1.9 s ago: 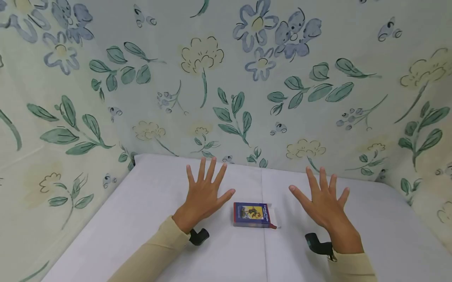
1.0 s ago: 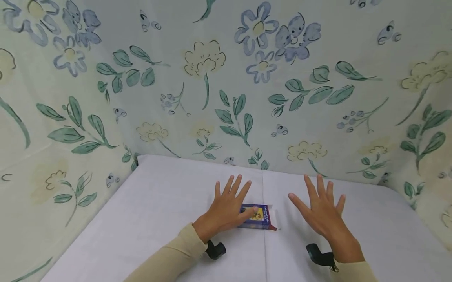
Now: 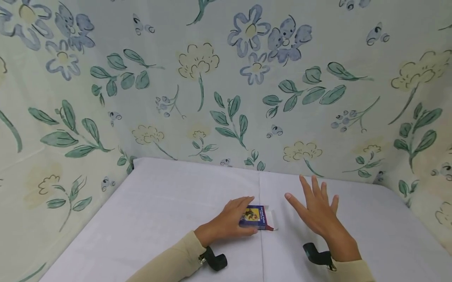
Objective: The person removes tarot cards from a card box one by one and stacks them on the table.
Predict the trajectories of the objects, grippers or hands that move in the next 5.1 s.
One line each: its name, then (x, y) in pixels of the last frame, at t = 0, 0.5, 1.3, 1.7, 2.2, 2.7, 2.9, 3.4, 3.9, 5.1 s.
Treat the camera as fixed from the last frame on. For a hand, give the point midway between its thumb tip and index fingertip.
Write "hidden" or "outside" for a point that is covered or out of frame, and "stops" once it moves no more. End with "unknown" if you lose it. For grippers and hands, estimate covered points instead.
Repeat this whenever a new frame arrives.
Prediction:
blue tarot card box: (253, 216) (253, 216) (252, 211) (249, 207) (247, 208) stops
right hand: (298, 187) (298, 187) (291, 188) (286, 188) (276, 192) (267, 194) (268, 197) (267, 199) (264, 206) (267, 206)

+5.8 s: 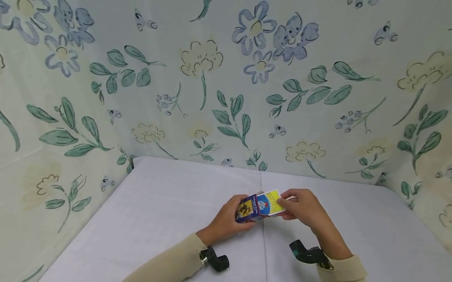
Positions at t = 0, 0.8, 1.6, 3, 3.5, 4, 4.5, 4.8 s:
yellow and blue tarot card: (267, 204) (283, 196) (291, 195) (306, 203) (309, 207) (308, 214) (308, 220) (304, 222)
right hand: (283, 201) (303, 189) (309, 189) (319, 191) (320, 192) (319, 201) (316, 207) (311, 209)

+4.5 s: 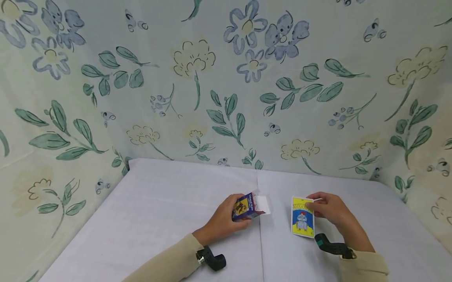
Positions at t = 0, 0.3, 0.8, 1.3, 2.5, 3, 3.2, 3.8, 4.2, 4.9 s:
yellow and blue tarot card: (303, 217) (300, 218) (295, 221) (294, 222) (294, 223) (286, 230) stops
right hand: (311, 204) (307, 206) (303, 212) (303, 214) (303, 214) (298, 205) (294, 201) (279, 194) (272, 196) (263, 203)

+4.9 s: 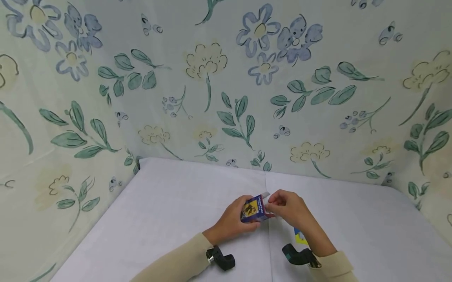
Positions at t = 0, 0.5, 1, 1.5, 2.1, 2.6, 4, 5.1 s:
white tarot card with two figures: hidden hidden hidden hidden (267, 208) (268, 207) (276, 204) (287, 198)
right hand: (272, 205) (271, 206) (271, 206) (272, 208) (272, 205) (274, 205) (289, 198) (307, 192)

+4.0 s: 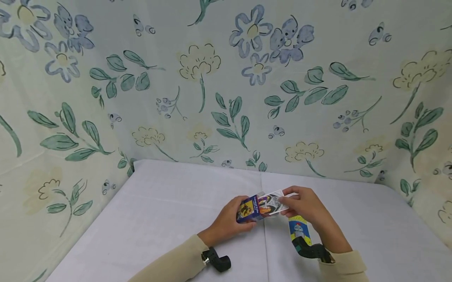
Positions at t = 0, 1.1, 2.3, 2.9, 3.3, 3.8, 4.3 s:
white tarot card with two figures: (271, 204) (281, 197) (293, 194) (303, 199) (309, 203) (312, 203) (314, 205)
right hand: (284, 198) (301, 191) (310, 190) (317, 190) (321, 190) stops

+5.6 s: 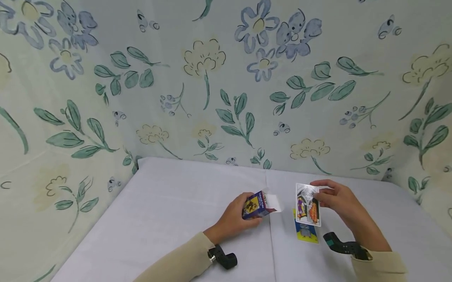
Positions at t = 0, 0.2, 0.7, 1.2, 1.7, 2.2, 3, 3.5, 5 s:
white tarot card with two figures: (308, 204) (308, 207) (310, 214) (311, 216) (309, 218) (307, 221) (308, 222) stops
right hand: (316, 189) (316, 192) (316, 199) (316, 201) (315, 204) (313, 207) (316, 210) (314, 211) (313, 212)

